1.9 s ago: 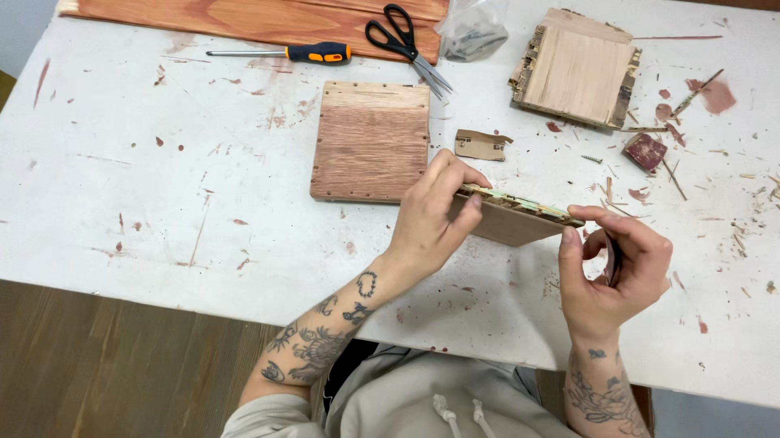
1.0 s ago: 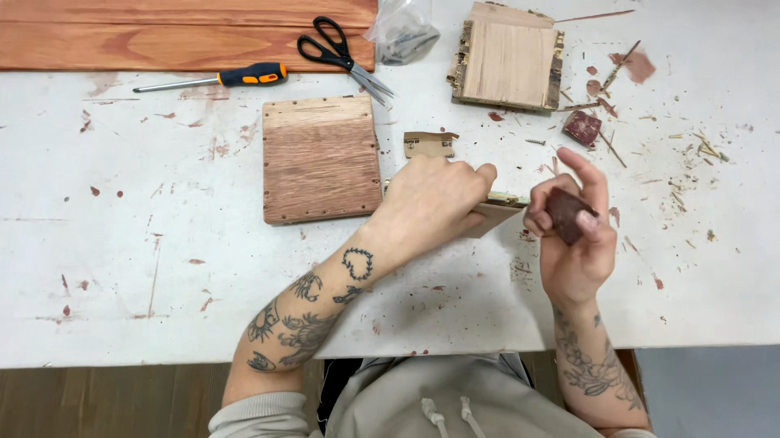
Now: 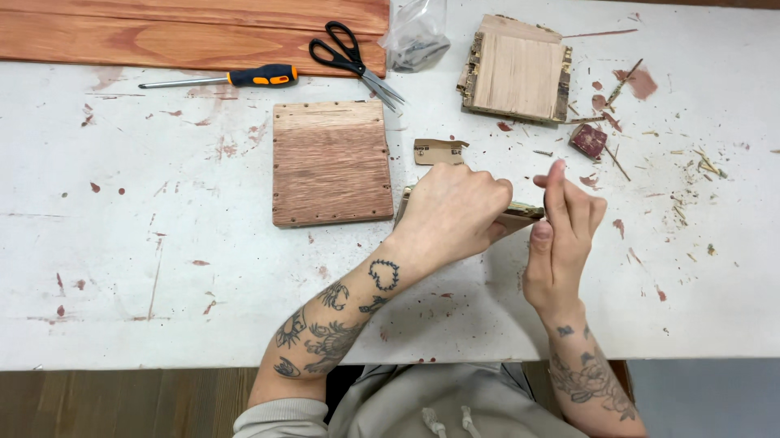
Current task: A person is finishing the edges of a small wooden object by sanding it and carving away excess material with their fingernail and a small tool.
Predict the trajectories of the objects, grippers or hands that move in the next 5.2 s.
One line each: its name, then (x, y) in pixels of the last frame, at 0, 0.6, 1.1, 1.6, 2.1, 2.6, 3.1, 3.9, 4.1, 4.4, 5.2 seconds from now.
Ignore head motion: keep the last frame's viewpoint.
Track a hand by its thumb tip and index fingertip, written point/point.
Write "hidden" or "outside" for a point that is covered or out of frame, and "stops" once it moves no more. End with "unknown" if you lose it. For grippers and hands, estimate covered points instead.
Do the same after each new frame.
dark red sandpaper piece: (547, 207) (536, 191) (546, 208) (543, 202) hidden hidden hidden hidden (543, 211) (551, 225) (538, 216)
left hand: (494, 227)/(490, 205) (492, 222)/(481, 208) (493, 226)/(482, 207) (496, 228)/(488, 209) (494, 228)/(486, 208) (492, 227)/(485, 207) (491, 231)/(484, 211) (493, 222)/(472, 215) (492, 230)/(485, 214) stops
right hand: (545, 223)/(561, 161) (534, 207)/(546, 149) (539, 222)/(559, 159) (542, 215)/(553, 155) (537, 206)/(542, 146) (544, 214)/(543, 156) (556, 225)/(546, 167) (604, 217)/(574, 170) (557, 218)/(539, 165) (569, 225)/(551, 171) (558, 226)/(546, 167)

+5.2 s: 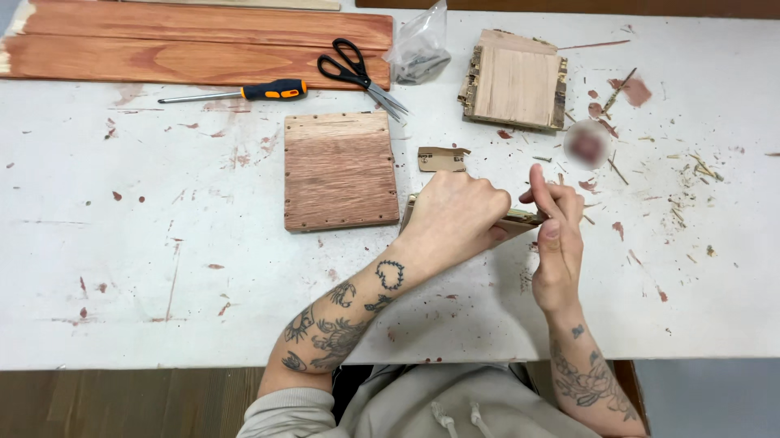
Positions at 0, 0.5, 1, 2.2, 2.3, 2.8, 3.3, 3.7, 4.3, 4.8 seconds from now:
light plywood panel with gold-trimmed edge: (509, 224) (503, 226) (531, 152) (340, 169) stops
dark red sandpaper piece: (540, 213) (567, 229) (590, 243) (612, 247) (613, 245) (605, 240) (618, 232) (621, 239) (647, 248) (624, 234)
plywood panel with two jagged gold edges: (514, 86) (514, 86) (514, 86) (514, 86) (514, 86) (514, 86) (514, 86) (532, 75) (543, 173) (497, 207)
left hand: (497, 230)/(487, 216) (493, 233)/(484, 210) (555, 218)/(560, 211) (338, 207)/(336, 203) (340, 210)/(340, 205) (332, 225)/(350, 228) (491, 126)/(472, 114) (501, 91)/(499, 97) (483, 180)/(467, 184) (471, 238)/(461, 233)
right hand: (559, 221)/(546, 167) (531, 239)/(506, 220) (595, 249)/(597, 211) (625, 250)/(628, 229) (622, 251)/(636, 227) (612, 248)/(622, 239) (626, 233)/(635, 236) (630, 241)/(635, 244) (651, 257)/(663, 263) (613, 228)/(630, 203)

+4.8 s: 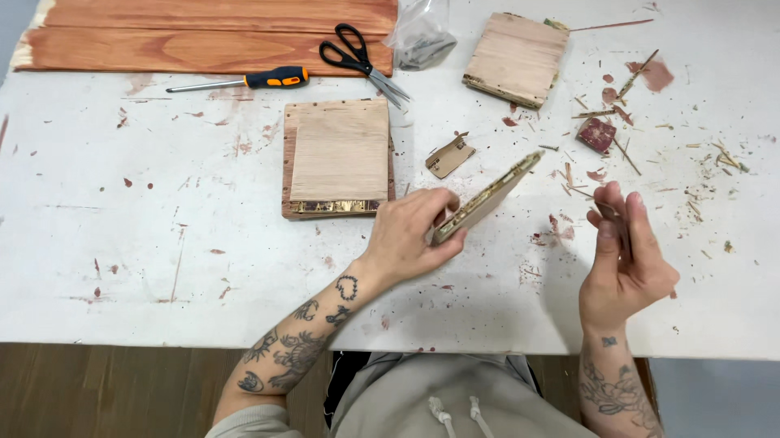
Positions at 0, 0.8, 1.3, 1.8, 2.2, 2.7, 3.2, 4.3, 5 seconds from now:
dark red sandpaper piece: (619, 229) (575, 202) (551, 188) (490, 243) (546, 194) (540, 185) (514, 217) (537, 195) (537, 200)
plywood panel with two jagged gold edges: (487, 200) (488, 218) (490, 208) (501, 207) (490, 212) (483, 204) (486, 200) (482, 217) (486, 222)
left hand: (463, 231)/(454, 226) (482, 243)/(490, 221) (483, 238)/(492, 216) (479, 243)/(486, 221) (481, 248)/(494, 209) (480, 236)/(491, 208) (476, 227)/(487, 199) (479, 244)/(491, 213) (478, 251)/(490, 220)
right hand: (609, 223)/(626, 197) (512, 225)/(507, 190) (560, 192)/(540, 165) (486, 259)/(467, 231) (548, 205)/(549, 176) (536, 204)/(534, 169) (519, 223)/(514, 191) (534, 214)/(536, 179) (532, 230)/(529, 193)

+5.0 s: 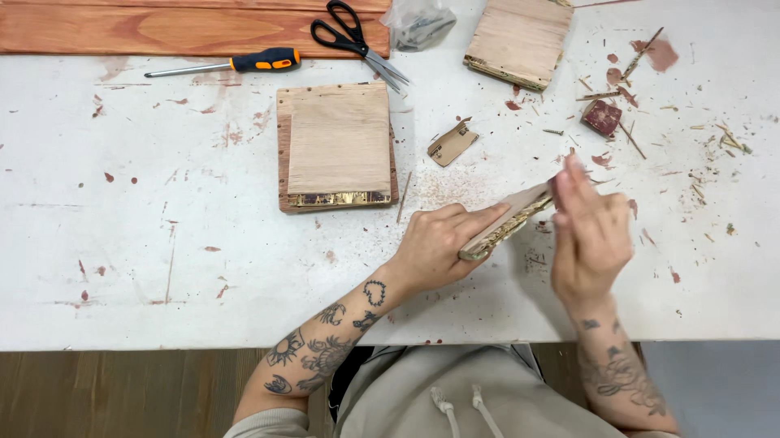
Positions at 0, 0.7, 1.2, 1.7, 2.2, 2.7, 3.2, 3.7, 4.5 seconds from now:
dark red sandpaper piece: (556, 191) (499, 235) (517, 228) (536, 220) (556, 212) (582, 192) (536, 234) (622, 202) (613, 185)
plywood panel with two jagged gold edges: (511, 220) (518, 206) (518, 204) (513, 198) (510, 205) (483, 190) (490, 212) (506, 213) (507, 222)
left hand: (490, 244)/(502, 212) (487, 245)/(492, 215) (487, 237)/(499, 206) (488, 231)/(495, 201) (491, 230)/(500, 200) (484, 223)/(478, 188) (492, 270)/(487, 206) (479, 242)/(498, 196) (483, 245)/(501, 211)
right hand: (549, 223)/(547, 183) (491, 266)/(482, 233) (512, 249)/(501, 215) (505, 240)/(498, 203) (576, 240)/(545, 198) (629, 196)/(593, 172) (565, 231)/(518, 222) (634, 206)/(645, 168) (574, 206)/(583, 196)

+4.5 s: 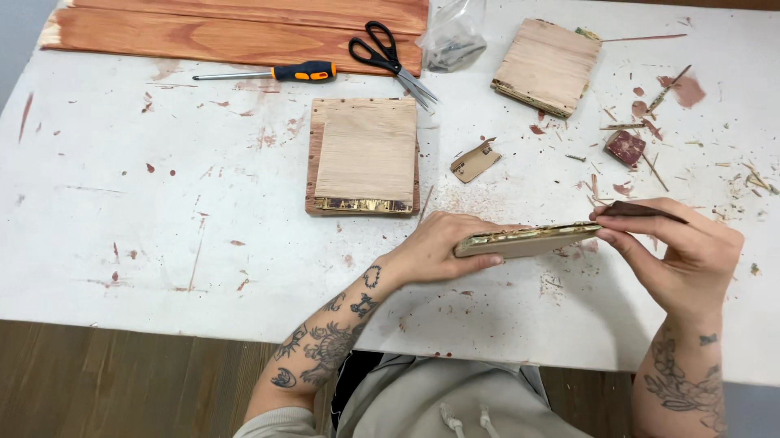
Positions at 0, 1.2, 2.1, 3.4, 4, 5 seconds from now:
dark red sandpaper piece: (636, 212) (607, 214) (602, 221) (607, 214) (592, 211) (600, 166)
plywood panel with two jagged gold edges: (528, 240) (519, 244) (521, 248) (520, 241) (514, 234) (545, 240)
left hand: (502, 261)/(522, 230) (504, 258)/(519, 234) (503, 260)/(519, 237) (502, 255)/(513, 233) (503, 248)/(507, 231) (543, 231)/(549, 176)
right hand: (596, 229)/(605, 220) (591, 241)/(583, 240) (590, 250)/(582, 253) (589, 244)/(584, 245) (584, 227)/(587, 224) (581, 186)/(577, 192)

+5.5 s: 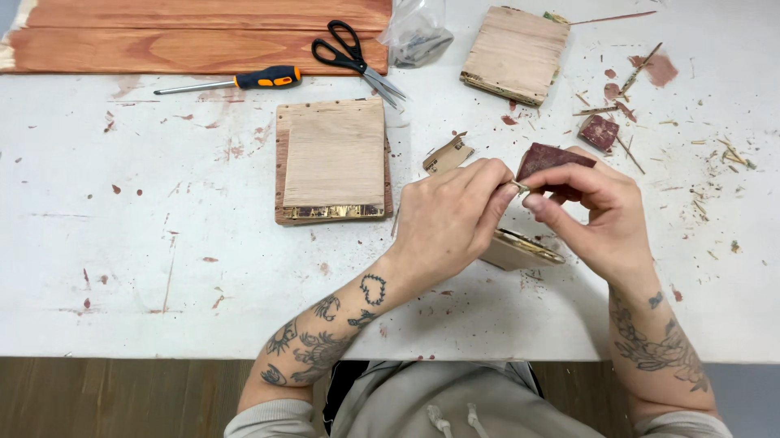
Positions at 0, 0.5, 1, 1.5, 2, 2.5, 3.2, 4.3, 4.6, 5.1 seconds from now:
dark red sandpaper piece: (552, 165) (553, 174) (557, 174) (557, 202) (583, 196) (582, 206) (583, 210) (544, 167) (540, 164) (537, 163)
left hand: (513, 187)/(498, 192) (510, 181)/(496, 189) (514, 183)/(497, 191) (515, 186)/(499, 193) (523, 185)/(503, 193) (535, 194)/(524, 176) (524, 187)/(505, 192) (522, 188)/(503, 196) stops
right hand: (533, 192)/(527, 187) (521, 200)/(528, 196) (524, 197)/(530, 189) (538, 186)/(540, 193) (544, 187)/(550, 191) (547, 189)/(551, 200) (547, 189)/(552, 209) (535, 190)/(530, 199) (533, 199)/(528, 198) (523, 201)/(522, 202)

